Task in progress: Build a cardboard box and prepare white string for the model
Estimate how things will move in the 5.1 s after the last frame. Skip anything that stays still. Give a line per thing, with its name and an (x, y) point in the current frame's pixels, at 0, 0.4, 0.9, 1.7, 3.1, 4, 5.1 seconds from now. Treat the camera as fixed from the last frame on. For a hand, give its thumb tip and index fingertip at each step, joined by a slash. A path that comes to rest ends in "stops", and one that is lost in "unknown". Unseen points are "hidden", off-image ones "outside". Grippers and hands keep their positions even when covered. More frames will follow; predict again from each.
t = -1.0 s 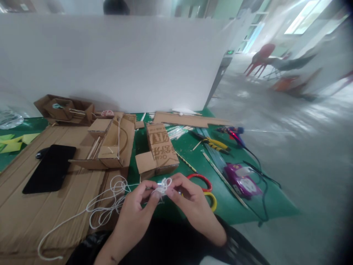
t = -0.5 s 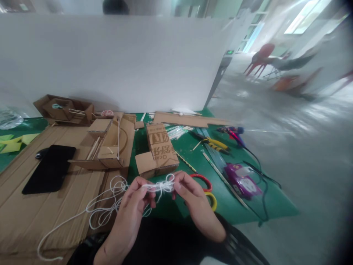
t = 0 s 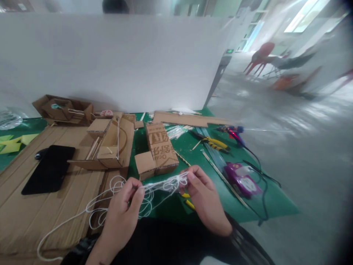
white string: (168, 184) (170, 186) (168, 195) (160, 187) (158, 193) (160, 201) (155, 200)
left hand: (144, 186)/(142, 196) (155, 190)/(156, 173) (162, 193)/(160, 198) (128, 171)/(130, 174) (156, 183)/(156, 190) (156, 192)/(158, 197) (149, 191)/(144, 205)
right hand: (188, 172)/(188, 177) (180, 179)/(179, 183) (170, 193)/(170, 191) (176, 186)/(178, 190) (172, 189)/(172, 191) (166, 202)/(168, 201) (167, 198)/(170, 200)

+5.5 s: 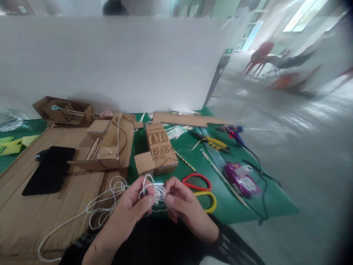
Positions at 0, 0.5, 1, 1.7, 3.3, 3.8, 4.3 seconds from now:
white string: (156, 193) (157, 196) (151, 196) (160, 197) (146, 207) (138, 206) (145, 205)
left hand: (156, 192)/(152, 195) (152, 192)/(151, 189) (148, 182)/(144, 183) (164, 194)/(158, 203) (139, 191)/(142, 194) (135, 196)/(138, 192) (145, 200)/(146, 193)
right hand: (166, 196)/(167, 193) (163, 203)/(166, 203) (155, 218)/(160, 206) (167, 190)/(165, 194) unknown

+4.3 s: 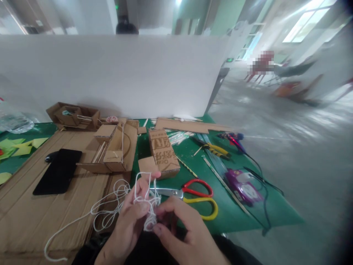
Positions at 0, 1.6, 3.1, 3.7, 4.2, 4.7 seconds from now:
white string: (149, 207) (143, 208) (156, 205) (159, 201) (161, 200) (165, 196)
right hand: (154, 224)/(153, 218) (161, 205)/(161, 216) (175, 203)/(172, 191) (177, 192)/(173, 197) (191, 184)/(188, 187) (204, 178)/(204, 187)

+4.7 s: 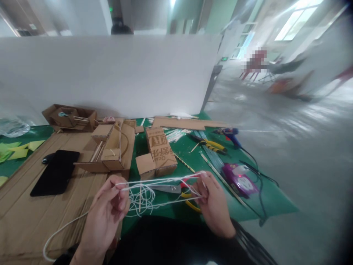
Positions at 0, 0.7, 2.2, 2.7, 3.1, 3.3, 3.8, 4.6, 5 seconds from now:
white string: (163, 190) (160, 189) (177, 196) (166, 192) (169, 193) (168, 193) (172, 200) (172, 191) (171, 191)
left hand: (122, 185)/(120, 189) (107, 191)/(110, 172) (167, 190)/(170, 198) (102, 191)/(99, 205) (137, 193)/(136, 171) (157, 199)/(150, 176) (165, 199)/(169, 196) (89, 196)/(89, 200) (113, 188)/(119, 185)
right hand: (201, 171)/(200, 180) (202, 171)/(198, 176) (186, 179)/(181, 187) (195, 173)/(191, 179) (191, 175)/(187, 179) (188, 177)/(184, 181) (187, 179)/(181, 185) (199, 172)/(195, 175) (196, 174)/(191, 179)

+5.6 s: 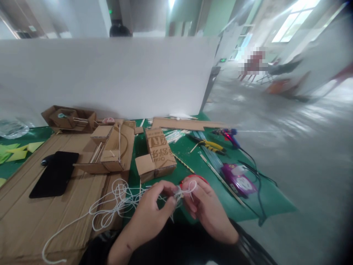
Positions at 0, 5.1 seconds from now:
white string: (179, 195) (133, 209)
left hand: (175, 196)/(177, 192) (135, 193)/(126, 165)
right hand: (191, 180)/(185, 189) (144, 222)/(144, 223)

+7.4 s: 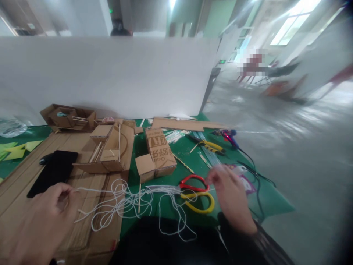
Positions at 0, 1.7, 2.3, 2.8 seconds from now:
white string: (168, 202) (198, 188) (176, 193) (176, 196)
left hand: (75, 189)/(72, 187) (106, 191)/(106, 193) (168, 199)/(171, 203) (136, 193)/(137, 216)
right hand: (214, 165)/(214, 178) (218, 166)/(220, 167) (181, 179)/(180, 184) (179, 180)/(182, 186)

